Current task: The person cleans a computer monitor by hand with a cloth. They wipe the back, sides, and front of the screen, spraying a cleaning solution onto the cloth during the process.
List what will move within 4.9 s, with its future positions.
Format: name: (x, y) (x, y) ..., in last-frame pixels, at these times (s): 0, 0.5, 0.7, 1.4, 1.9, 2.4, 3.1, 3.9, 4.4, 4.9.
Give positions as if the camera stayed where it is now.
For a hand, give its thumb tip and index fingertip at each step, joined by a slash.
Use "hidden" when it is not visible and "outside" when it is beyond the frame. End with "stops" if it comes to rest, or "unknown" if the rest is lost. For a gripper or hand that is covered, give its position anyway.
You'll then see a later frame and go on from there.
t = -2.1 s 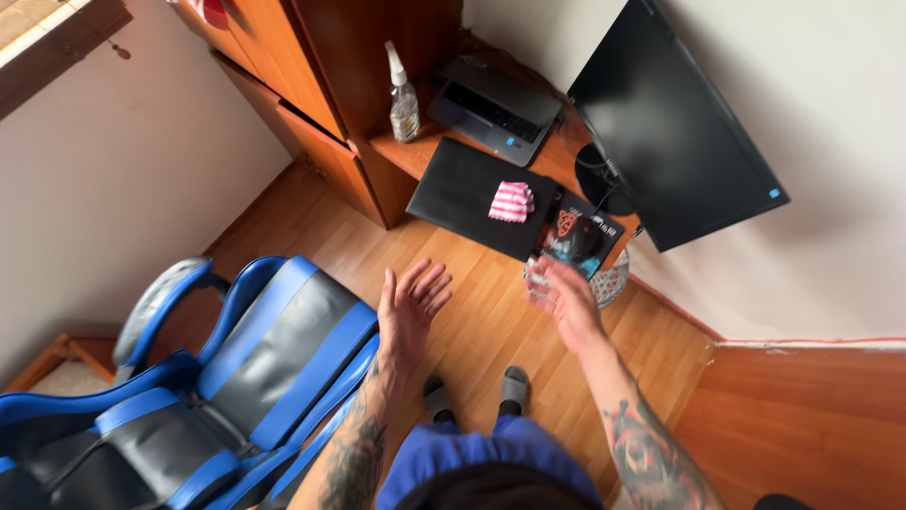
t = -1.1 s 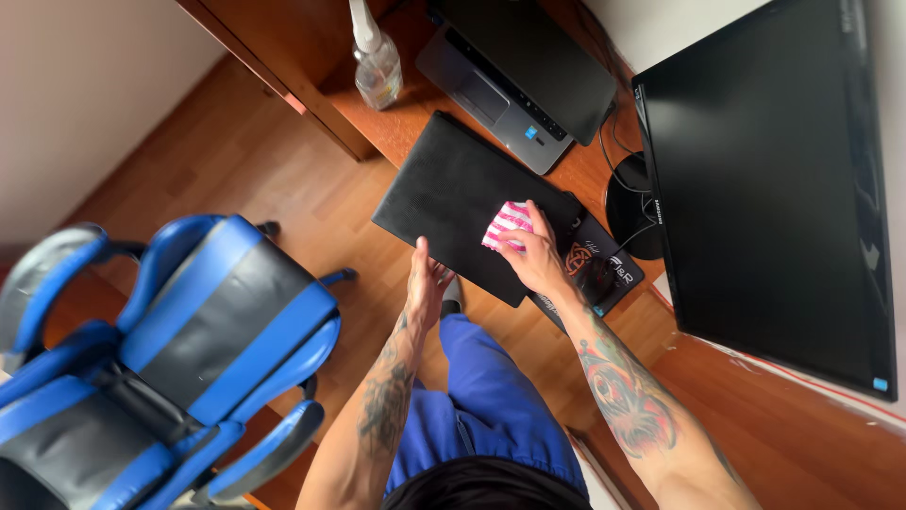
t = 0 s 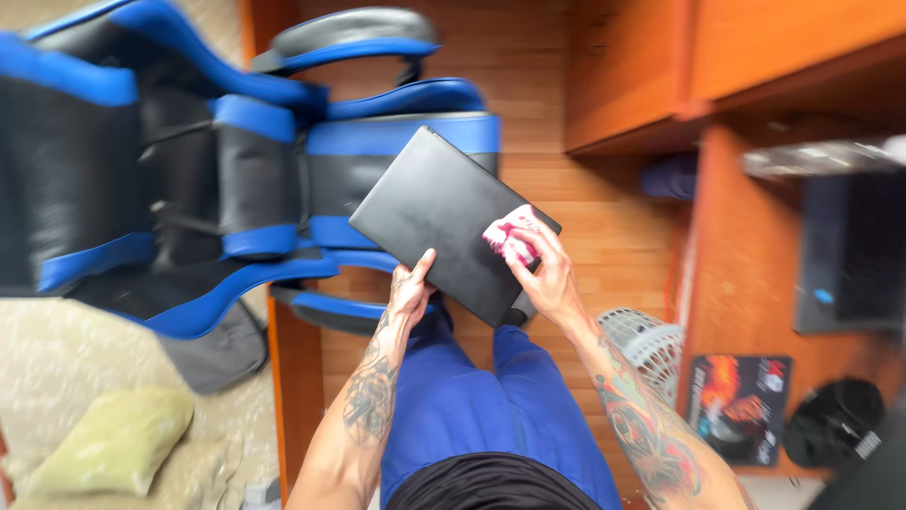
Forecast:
pink and white striped cloth: (512, 234) (412, 181) (411, 177) (435, 224) (538, 401) outside outside outside outside (689, 464)
flat black closed laptop: (450, 222) (388, 176) (389, 175) (391, 261) stops
left hand: (431, 253)/(434, 244) (380, 202)/(388, 206) (376, 201)/(385, 205) (413, 227)/(424, 215) (530, 406)/(529, 381) outside outside outside outside (714, 461)/(718, 438)
right hand: (510, 256)/(516, 234) (417, 207)/(421, 183) (418, 202)/(419, 180) (432, 246)/(437, 220) (532, 434)/(555, 392) outside outside outside outside outside

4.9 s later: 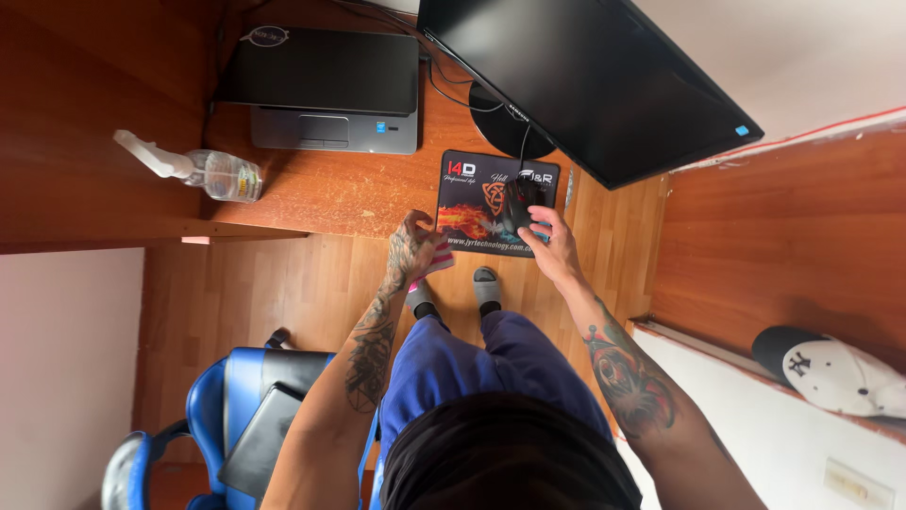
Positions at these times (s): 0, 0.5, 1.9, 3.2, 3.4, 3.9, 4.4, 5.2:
pink and white striped cloth: (437, 259) (451, 259) (302, 463) (350, 433) (411, 393) (517, 325) (491, 302) (436, 212)
mouse pad with flame print: (497, 204) (495, 202) (311, 371) (263, 444) stops
black wired mouse: (522, 203) (514, 197) (506, 234) stops
black Samsung monitor: (583, 78) (583, 78) (583, 78) (583, 78) (583, 78) (583, 78) (563, 116) (577, 139)
left hand: (442, 235)/(429, 224) (456, 231)/(434, 230) (269, 449)/(273, 435) (343, 433)/(322, 409) (408, 396)/(380, 367) (502, 309)/(513, 305) (489, 278)/(487, 251) (420, 178)/(427, 179)
right hand: (520, 232)/(531, 211) (505, 213)/(521, 172) (343, 351)/(338, 342) (350, 413)/(348, 413) (418, 383)/(412, 370) (577, 287)/(571, 275) (674, 223)/(657, 201) (664, 265)/(644, 229)

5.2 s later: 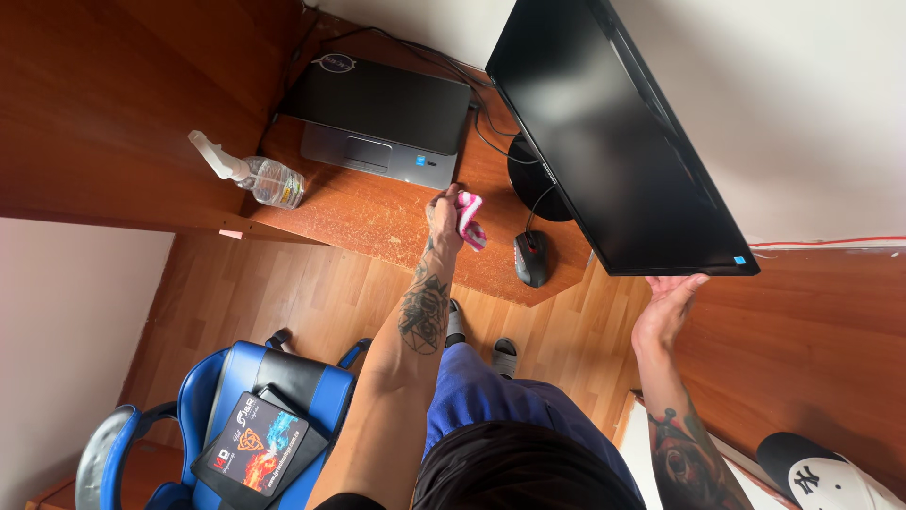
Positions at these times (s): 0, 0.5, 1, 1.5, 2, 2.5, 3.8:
pink and white striped cloth: (469, 220) (537, 265) (667, 287) (525, 335) (462, 288) (649, 279) (539, 318)
black wired mouse: (532, 258) (532, 258) (532, 258) (532, 258) (497, 209) (488, 204) (488, 204)
black Samsung monitor: (616, 149) (607, 143) (596, 121) (579, 127) (598, 143) (597, 141) (599, 125)
left hand: (455, 185)/(462, 187) (555, 233)/(551, 220) (694, 293)/(669, 218) (586, 277)/(529, 254) (495, 235)/(473, 219) (682, 289)/(643, 209) (596, 280)/(590, 234)
right hand: (707, 279)/(685, 244) (712, 260)/(687, 232) (630, 238)/(610, 217) (623, 233)/(610, 217) (640, 227)/(622, 212) (614, 212)/(599, 206) (637, 108)/(604, 80)

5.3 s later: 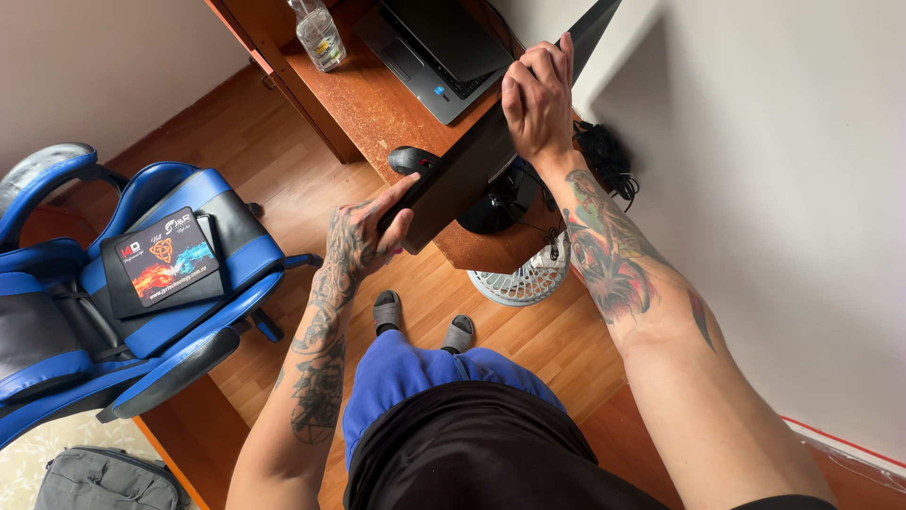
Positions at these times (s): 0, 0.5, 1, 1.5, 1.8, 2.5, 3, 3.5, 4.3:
pink and white striped cloth: hidden (360, 234) (345, 138) (347, 83) (353, 114) (465, 140) (481, 344) (474, 387) (606, 267)
black Samsung monitor: (495, 139) (497, 137) (519, 137) stops
clear spray bottle: (317, 34) (317, 34) (317, 34) (317, 34) (304, 34) (247, 91) (356, 293) (420, 344) (533, 221)
left hand: (407, 209)/(413, 172) (387, 233)/(378, 176) (328, 122)/(313, 82) (297, 84)/(276, 62) (324, 48)/(292, 16) (257, 105)/(259, 74) (377, 303)/(365, 233) (436, 333)/(428, 275) (542, 220)/(521, 193)
right hand: (507, 80)/(511, 90) (504, 101)/(503, 77) (349, 177)/(353, 144) (351, 75)/(362, 40) (356, 95)/(373, 61) (479, 143)/(495, 105) (464, 315)/(459, 274) (442, 365)/(449, 319) (623, 274)/(618, 241)

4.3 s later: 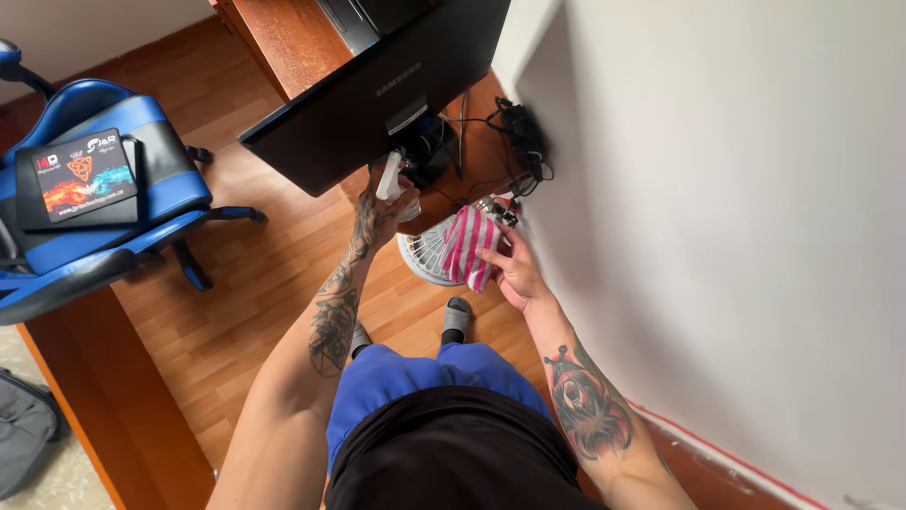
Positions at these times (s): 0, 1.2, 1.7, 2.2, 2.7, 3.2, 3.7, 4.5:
pink and white striped cloth: (471, 246) (442, 261) (461, 283) (461, 254) (493, 266) (500, 258) (490, 248) (444, 275)
left hand: (415, 193)/(398, 166) (441, 258)/(433, 242) (449, 261)/(443, 243) (437, 257)/(446, 248) (470, 263)/(474, 260) (470, 254)/(477, 257) (409, 240)/(407, 233) (407, 233)/(370, 205)
right hand: (483, 254)/(488, 225) (449, 262)/(462, 255) (459, 273)/(458, 266) (489, 242)/(473, 231) (521, 250)/(515, 239) (547, 234)/(514, 235) (510, 250)/(500, 238) (450, 281)/(440, 250)

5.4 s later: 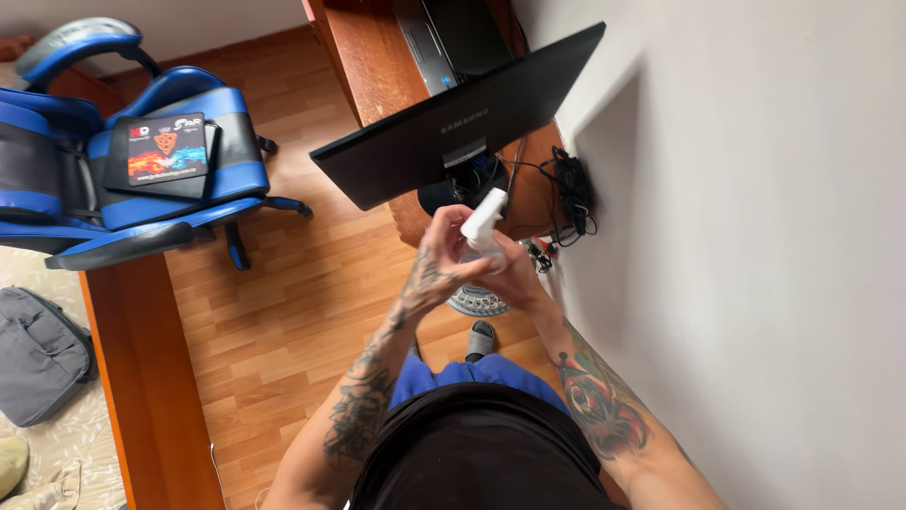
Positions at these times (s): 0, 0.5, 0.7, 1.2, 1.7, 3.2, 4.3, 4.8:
pink and white striped cloth: (449, 264) (446, 248) (423, 237) (413, 238) (389, 275) (254, 289) (163, 261) (105, 242)
clear spray bottle: (484, 241) (492, 253) (488, 258) (492, 257) (465, 295) (324, 312) (242, 283) (168, 273)
left hand: (493, 262)/(475, 217) (442, 236)/(449, 230) (410, 227)/(413, 222) (404, 245)/(397, 230) (377, 275)/(387, 263) (208, 294)/(249, 277) (112, 266)/(157, 244) (55, 237)/(105, 226)
right hand: (456, 272)/(464, 235) (478, 283)/(471, 258) (478, 266)/(485, 239) (482, 262)/(486, 201) (454, 268)/(437, 252) (277, 267)/(303, 292) (193, 233)/(230, 264) (123, 220)/(162, 249)

